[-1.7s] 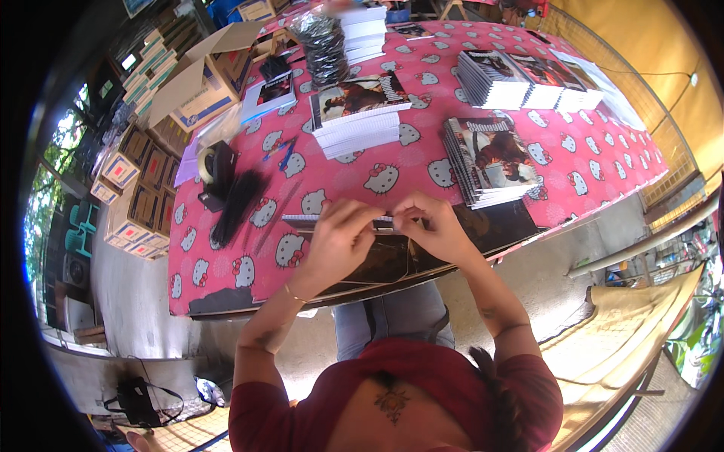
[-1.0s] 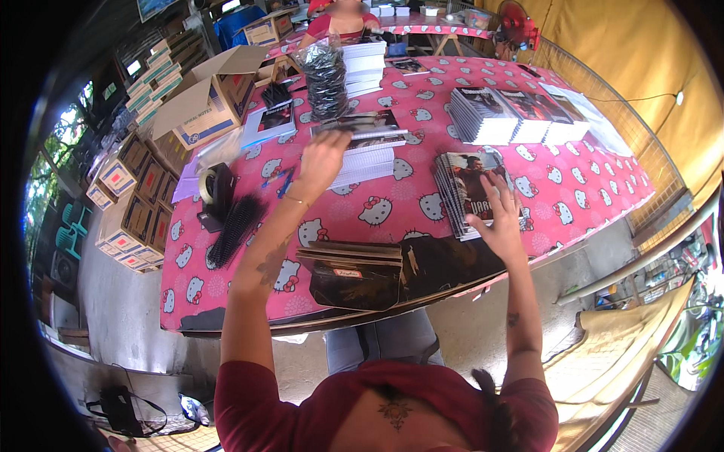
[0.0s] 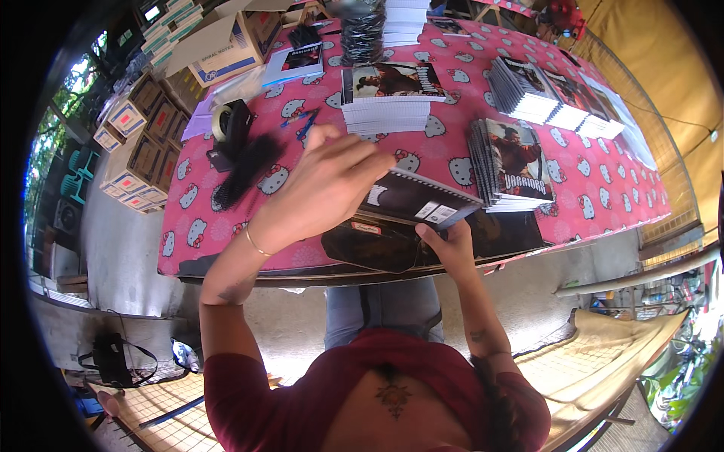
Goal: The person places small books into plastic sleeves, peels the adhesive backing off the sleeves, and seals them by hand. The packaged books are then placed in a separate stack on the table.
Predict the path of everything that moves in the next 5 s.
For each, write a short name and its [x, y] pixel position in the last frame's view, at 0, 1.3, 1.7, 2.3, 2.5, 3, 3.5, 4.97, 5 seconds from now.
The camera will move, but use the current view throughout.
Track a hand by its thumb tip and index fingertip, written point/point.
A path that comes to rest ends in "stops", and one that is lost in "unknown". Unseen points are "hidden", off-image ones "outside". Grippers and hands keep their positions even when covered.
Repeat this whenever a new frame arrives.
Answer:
spiral notebook with warrior cover: [411, 197] [396, 197] [400, 199] [399, 199] [398, 197] [393, 197] [387, 195] [377, 201] [377, 201]
left hand: [366, 178]/[386, 165] [326, 199]/[324, 193] [336, 195]/[332, 178] [345, 197]/[339, 186] [351, 194]/[341, 176] [376, 233]/[349, 190] [381, 200]/[357, 151] [402, 220]/[380, 167] [402, 204]/[374, 149]
right hand: [419, 226]/[428, 207] [347, 190]/[351, 187] [349, 198]/[350, 188] [370, 198]/[368, 189] [369, 190]/[369, 187] [385, 197]/[377, 183] [395, 199]/[386, 187] [401, 209]/[403, 200] [400, 210]/[402, 201]

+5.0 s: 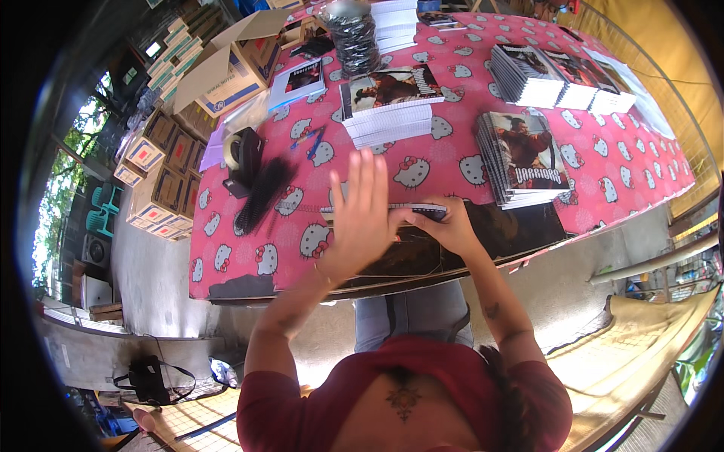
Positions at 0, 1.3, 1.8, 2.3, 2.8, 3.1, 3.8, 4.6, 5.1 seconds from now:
spiral notebook with warrior cover: [387, 212] [374, 214] [370, 213] [540, 128] [531, 152] stops
spiral notebook with warrior cover: [391, 88] [391, 88] [391, 88] [387, 88] [420, 151] [428, 178] [400, 205] [396, 212] [405, 205]
left hand: [411, 213]/[375, 163] [418, 215]/[416, 207] [385, 213]/[388, 198] [379, 102]/[379, 92] [382, 118]/[384, 106] [378, 177]/[377, 171] [356, 213]/[333, 185] [316, 202]/[311, 187] [340, 219]/[336, 208]
right hand: [411, 220]/[412, 210] [435, 216]/[428, 208] [425, 212]/[431, 195] [562, 137]/[561, 120] [460, 193]/[472, 155] [446, 216]/[451, 201] [429, 222]/[443, 190] [386, 231]/[381, 202] [356, 208]/[359, 203]

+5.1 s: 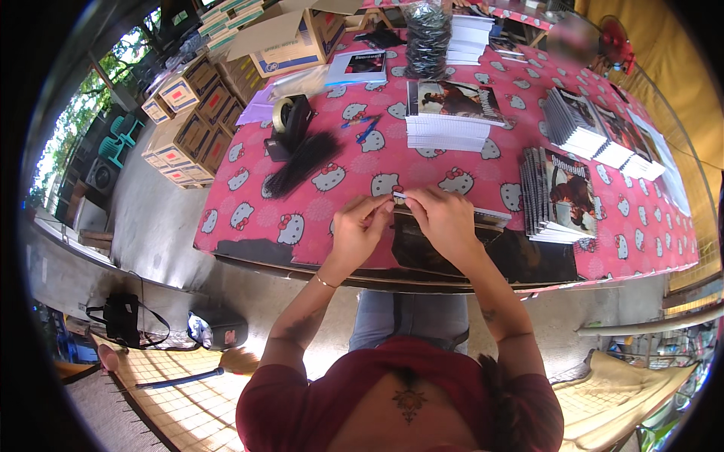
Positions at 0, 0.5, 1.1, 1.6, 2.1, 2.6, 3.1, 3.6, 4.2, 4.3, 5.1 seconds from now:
spiral notebook with warrior cover: [450, 211] [452, 213] [454, 210] [452, 208] [451, 212] [447, 211] [443, 210] [442, 214] [431, 213] [431, 212] [422, 211]
left hand: [389, 207]/[388, 195] [396, 203]/[396, 188] [406, 197]/[395, 191] [432, 240]/[411, 197] [431, 209]/[409, 162] [440, 204]/[420, 157] [446, 247]/[439, 202] [456, 220]/[448, 187] [457, 215]/[445, 162] [462, 266]/[461, 218] [466, 264]/[465, 216]
right hand: [409, 201]/[413, 197] [412, 202]/[414, 197] [434, 206]/[432, 199] [435, 202]/[433, 197] [441, 207]/[436, 197] [456, 215]/[452, 203] [454, 216]/[458, 192] [468, 225]/[470, 220] [456, 224]/[460, 218] [459, 222]/[462, 217] [454, 229]/[453, 219]

